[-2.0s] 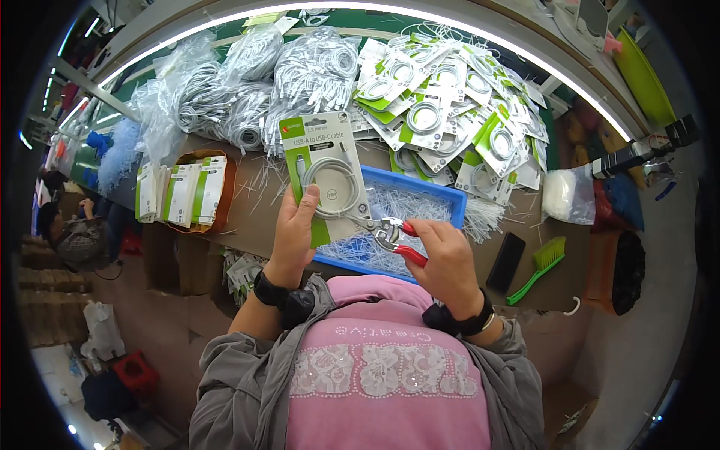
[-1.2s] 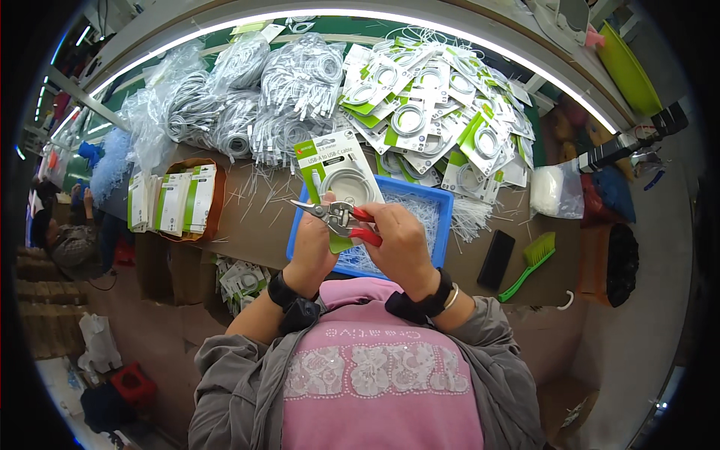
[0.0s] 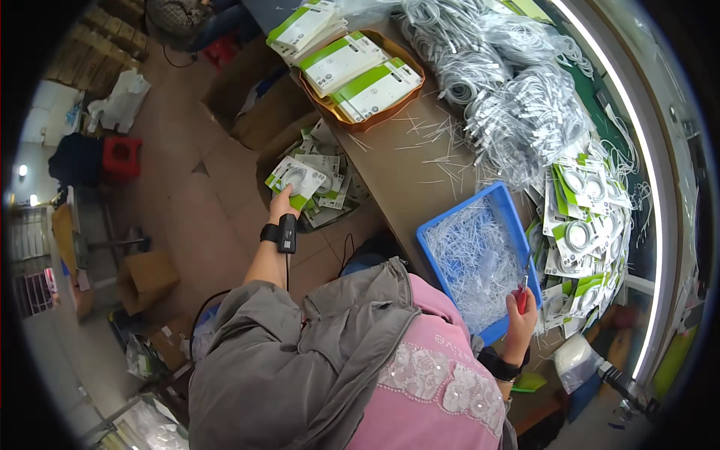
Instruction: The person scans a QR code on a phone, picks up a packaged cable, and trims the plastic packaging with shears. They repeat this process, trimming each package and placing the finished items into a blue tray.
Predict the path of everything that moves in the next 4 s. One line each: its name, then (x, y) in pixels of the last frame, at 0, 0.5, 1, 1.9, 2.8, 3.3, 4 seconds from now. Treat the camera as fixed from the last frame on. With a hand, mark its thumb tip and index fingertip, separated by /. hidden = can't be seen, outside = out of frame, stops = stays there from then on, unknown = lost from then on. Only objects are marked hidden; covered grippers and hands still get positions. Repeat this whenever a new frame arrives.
red-handled shears: (523, 290) (535, 279) (573, 297) (579, 310) (582, 298) (583, 249) (557, 294)
left hand: (288, 180)/(293, 179) (412, 119)/(428, 127) (546, 223)/(550, 233) (558, 272)/(550, 278) (543, 236)/(541, 219) (571, 208)/(577, 176) (529, 277)/(555, 261)
right hand: (509, 297)/(520, 287) (544, 278)/(534, 267) (571, 299)/(560, 282) (576, 304)/(570, 288) (574, 287)/(574, 287) (576, 237)/(579, 246) (541, 288)/(553, 272)

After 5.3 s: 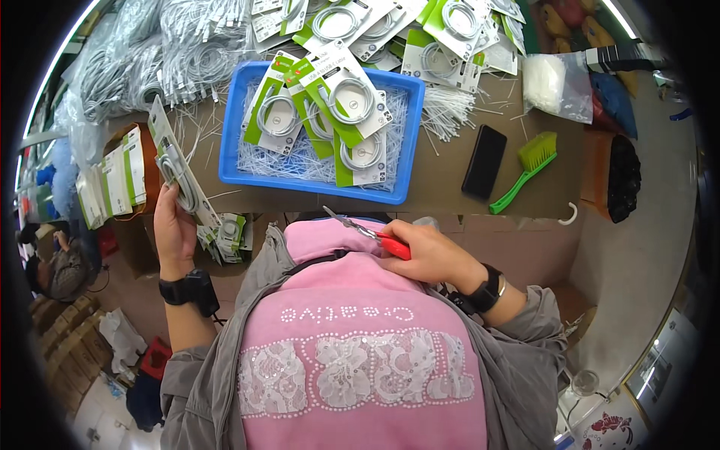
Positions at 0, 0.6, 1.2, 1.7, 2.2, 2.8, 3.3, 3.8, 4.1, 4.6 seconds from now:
red-handled shears: (375, 235) (343, 226) (399, 229) (469, 246) (335, 197) (375, 146) (349, 163) (334, 152) (327, 154) (305, 152)
green-white carded USB cable: (178, 165) (194, 161) (266, 229) (284, 227) (306, 201) (256, 185) (205, 156) (223, 143) (219, 141) (256, 146)
left hand: (171, 185)/(178, 169) (183, 179)/(193, 165) (253, 232)/(265, 228) (266, 232)/(276, 223) (291, 203)/(303, 201) (245, 192)/(263, 183) (188, 158)/(265, 128) (196, 151)/(275, 139) (194, 148)/(277, 139) (233, 156)/(296, 157)
right hand: (383, 265)/(382, 234) (363, 256)/(358, 222) (415, 249)/(404, 225) (474, 287)/(453, 259) (353, 264)/(326, 238) (365, 217)/(338, 158) (378, 193)/(384, 127) (374, 185)/(369, 122) (372, 184)/(360, 124) (357, 176)/(339, 116)

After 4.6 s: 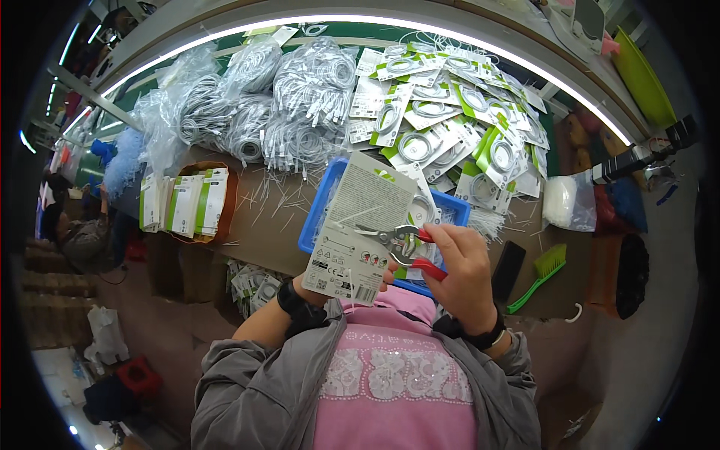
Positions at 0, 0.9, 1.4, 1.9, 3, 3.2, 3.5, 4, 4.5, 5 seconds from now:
red-handled shears: (404, 243) (406, 239) (391, 252) (430, 245) (395, 252) (406, 218) (370, 208) (417, 241) (433, 257) (423, 251)
green-white carded USB cable: (360, 229) (342, 216) (340, 213) (345, 207) (347, 199) (341, 191) (314, 185) (264, 244) stops
green-white carded USB cable: (355, 203) (355, 203) (355, 203) (355, 203) (355, 203) (355, 203) (355, 203) (355, 203) (356, 202) (317, 194)
left hand: (343, 231)/(385, 245) (347, 221)/(386, 225) (337, 208)/(378, 209) (334, 210)/(347, 192) (343, 220)/(340, 192) (342, 200)/(343, 176) (336, 197)/(332, 177) (260, 242)/(250, 238) (345, 209)/(336, 197) (310, 205)/(340, 207)
right hand: (430, 265)/(433, 226) (420, 268)/(422, 232) (416, 268)/(416, 235) (431, 267)/(437, 235) (412, 270)/(416, 238) (389, 243)/(398, 216) (369, 225)/(377, 203) (424, 255)/(429, 236) (428, 272)/(440, 245) (429, 273)/(440, 237)

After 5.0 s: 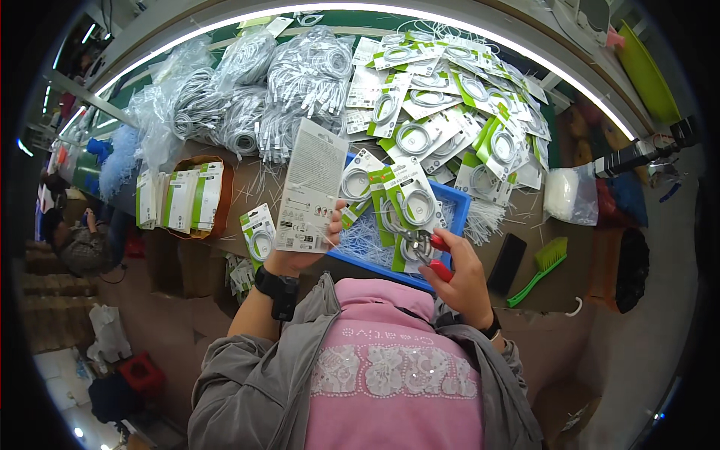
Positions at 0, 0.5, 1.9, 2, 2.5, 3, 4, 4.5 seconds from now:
red-handled shears: (421, 245) (412, 250) (390, 241) (395, 238) (387, 252) (423, 239) (395, 245) (357, 230)
green-white carded USB cable: (311, 188) (341, 222) (361, 233) (356, 229) (337, 215) (344, 205) (339, 192) (354, 189)
left hand: (305, 200)/(335, 200) (310, 216)/(367, 230) (349, 230)/(392, 249) (346, 229)/(386, 243) (327, 209)/(370, 208) (322, 209)/(343, 194) (332, 217)/(331, 192) (338, 204)/(342, 188)
right hand: (427, 267)/(438, 231) (431, 270)/(440, 233) (414, 264)/(412, 226) (414, 266)/(414, 228) (411, 267)/(410, 234) (429, 264)/(431, 229) (417, 264)/(415, 235) (379, 243)/(375, 222)

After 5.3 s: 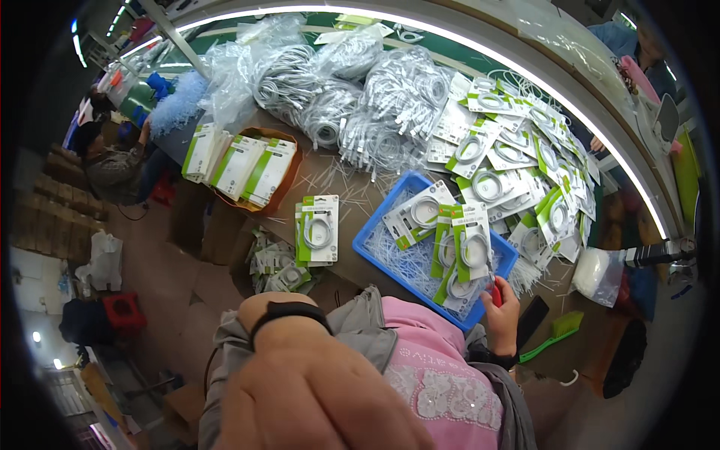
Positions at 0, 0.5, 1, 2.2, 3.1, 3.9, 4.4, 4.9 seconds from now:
red-handled shears: (494, 289) (496, 294) (497, 294) (476, 270) (498, 288) (479, 277) (487, 267) (466, 265)
green-white carded USB cable: (472, 241) (472, 241) (472, 241) (438, 228) (421, 215) (426, 236) (437, 246) (437, 252)
left hand: outside outside outside (427, 227)/(435, 226) (419, 218)/(449, 233) (399, 224)/(443, 252) (420, 233)/(457, 265) (427, 248)/(453, 275)
right hand: (484, 294)/(492, 280) (485, 299)/(495, 284) (487, 300)/(498, 284) (464, 275)/(468, 261) (488, 303)/(508, 275) (487, 298)/(505, 269) (493, 291)/(511, 260) (479, 287)/(491, 256)

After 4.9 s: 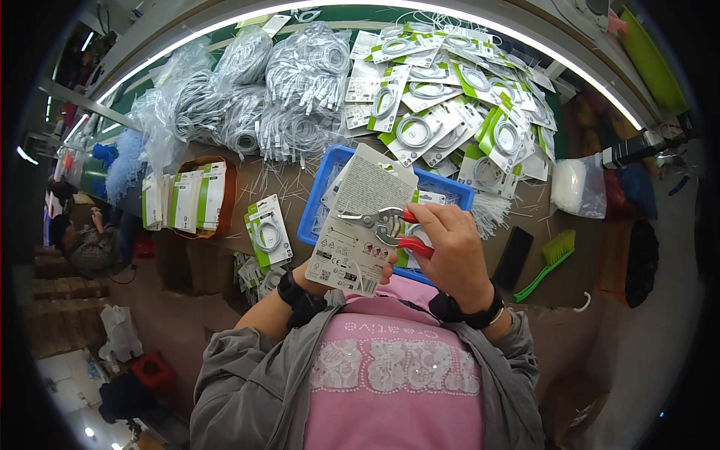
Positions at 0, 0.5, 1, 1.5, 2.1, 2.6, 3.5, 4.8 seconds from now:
red-handled shears: (389, 226) (391, 235) (415, 225) (395, 240) (392, 227) (404, 199) (441, 238) (403, 244)
green-white carded USB cable: (361, 220) (334, 200) (332, 195) (332, 186) (336, 178) (349, 178) (266, 230) (266, 230)
green-white carded USB cable: (356, 177) (356, 177) (356, 177) hidden hidden hidden (359, 181) (325, 230)
left hand: (349, 220)/(389, 238) (322, 195)/(367, 192) (320, 202)/(353, 191) (323, 197)/(328, 175) (329, 195)/(330, 172) (336, 204)/(329, 182) (345, 183)/(338, 168) (323, 210)/(369, 225)
right hand: (415, 244)/(413, 208) (417, 249)/(414, 216) (420, 252)/(422, 218) (421, 260)/(421, 228) (406, 253)/(407, 224) (386, 225)/(387, 208) (436, 253)/(448, 232) (427, 262)/(428, 231)

